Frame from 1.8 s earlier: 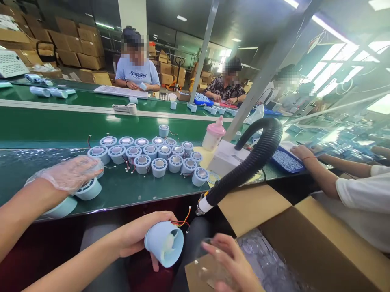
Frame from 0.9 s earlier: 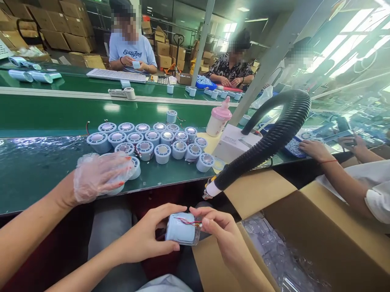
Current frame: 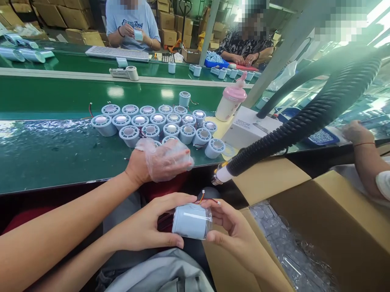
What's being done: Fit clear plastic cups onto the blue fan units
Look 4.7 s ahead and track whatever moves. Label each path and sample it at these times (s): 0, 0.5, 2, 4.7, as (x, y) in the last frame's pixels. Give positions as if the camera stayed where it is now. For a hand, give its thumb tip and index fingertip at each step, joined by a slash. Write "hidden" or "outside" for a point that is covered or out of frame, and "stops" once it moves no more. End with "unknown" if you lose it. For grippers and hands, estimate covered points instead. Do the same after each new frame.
light blue fan unit: (190, 221) (192, 224) (198, 210) (220, 96)
clear plastic cup: (198, 222) (199, 225) (203, 211) (220, 97)
left hand: (183, 249)/(194, 200) (184, 251)/(199, 202) (199, 232)/(205, 196) (193, 166)/(192, 154)
right hand: (206, 235)/(202, 208) (210, 214)/(202, 210) (212, 208)/(205, 206) unknown

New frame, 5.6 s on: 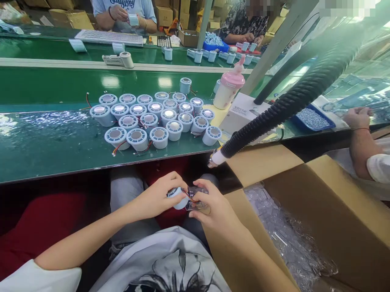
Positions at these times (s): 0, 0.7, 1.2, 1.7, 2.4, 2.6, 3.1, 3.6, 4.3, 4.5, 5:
light blue fan unit: (179, 198) (188, 197) (190, 200) (206, 172) (191, 198) (189, 201) (186, 205) (185, 205) (182, 204) (184, 203) (168, 196)
clear plastic cup: (197, 200) (194, 197) (196, 202) (210, 175) (198, 200) (197, 203) (195, 208) (194, 208) (197, 209) (196, 209) (198, 203)
left hand: (187, 196)/(189, 194) (188, 212)/(193, 184) (187, 219)/(194, 182) (204, 177)/(207, 159) (182, 222)/(188, 180) (181, 223)/(187, 182) (177, 234)/(184, 185) (175, 233)/(182, 184) (175, 227)/(180, 184) (177, 227)/(182, 185) (162, 209)/(166, 182)
right hand: (193, 208)/(191, 205) (200, 207)/(198, 198) (200, 218)/(200, 195) (206, 187)/(216, 174) (201, 220)/(206, 197) (199, 223)/(203, 199) (197, 232)/(201, 197) (196, 229)/(200, 201) (200, 229)/(204, 198) (198, 227)/(201, 200) (202, 219)/(204, 194)

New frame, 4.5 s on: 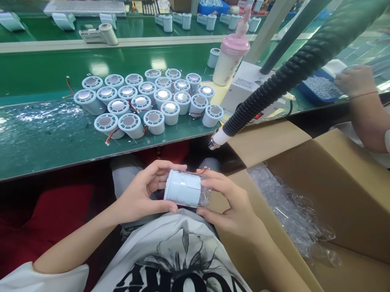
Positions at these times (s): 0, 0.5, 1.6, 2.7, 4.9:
light blue fan unit: (183, 188) (166, 182) outside outside hidden
clear plastic cup: (196, 193) (199, 186) outside outside (182, 193)
light blue fan unit: (108, 126) (108, 126) (108, 126) (108, 126) (79, 159)
left hand: (177, 212)/(179, 169) (161, 196)/(163, 168) outside outside (53, 151)/(80, 150)
right hand: (200, 210)/(201, 184) (203, 201)/(204, 178) outside outside (186, 194)/(178, 183)

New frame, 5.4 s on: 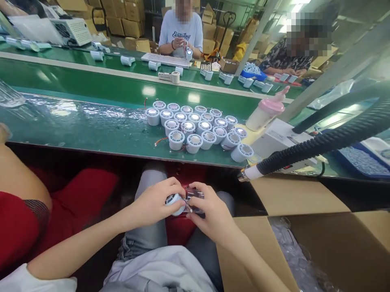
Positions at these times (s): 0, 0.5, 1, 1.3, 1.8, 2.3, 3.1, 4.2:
clear plastic cup: (194, 200) (192, 210) (194, 213) (193, 220) (193, 226) (193, 227) (218, 199) (222, 222)
light blue fan unit: (175, 204) (181, 208) (186, 212) (185, 219) (186, 225) (187, 227) (218, 197) (218, 218)
left hand: (182, 200)/(186, 200) (182, 229)/(189, 196) (185, 222)/(189, 192) (182, 245)/(193, 199) (179, 251)/(193, 204) (179, 253)/(194, 204) (211, 202)/(218, 176) (198, 239)/(213, 199)
right hand: (190, 212)/(185, 208) (193, 207)/(197, 215) (197, 227)/(194, 209) (196, 237)/(196, 211) (200, 237)/(198, 210) (203, 215)/(198, 213) (228, 193)/(212, 197) (236, 210)/(222, 215)

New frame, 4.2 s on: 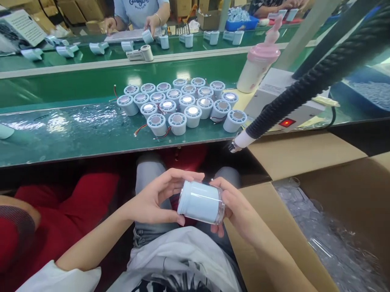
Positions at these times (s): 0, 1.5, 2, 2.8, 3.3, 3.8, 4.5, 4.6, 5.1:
clear plastic cup: (207, 204) outside hidden hidden hidden hidden hidden hidden hidden
light blue fan unit: (199, 202) (228, 195) (235, 212) (211, 202) (197, 216) (204, 199) (213, 206) (213, 208) (214, 215)
clear plastic cup: hidden hidden hidden (317, 221) (218, 196) (216, 203) (221, 209) (221, 210) (221, 217)
left hand: (183, 226)/(193, 182) (230, 195)/(232, 184) (242, 203)/(242, 200) (211, 188)/(217, 191) (208, 204)/(209, 208) (211, 218)/(211, 186) (214, 227)/(218, 187) (214, 231)/(219, 188) (209, 243)/(221, 193)

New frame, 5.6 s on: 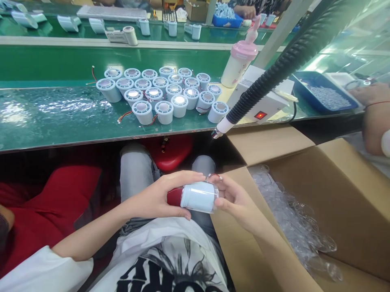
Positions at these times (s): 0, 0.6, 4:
light blue fan unit: (198, 197) (199, 199) (142, 44)
clear plastic cup: (204, 198) (206, 200) (143, 47)
light blue fan unit: (143, 112) (143, 112) (122, 117)
left hand: (189, 220)/(204, 177) (189, 220)/(205, 180) (129, 122)/(120, 111)
right hand: (213, 197)/(208, 184) (213, 179)/(203, 192) (232, 158)/(212, 162)

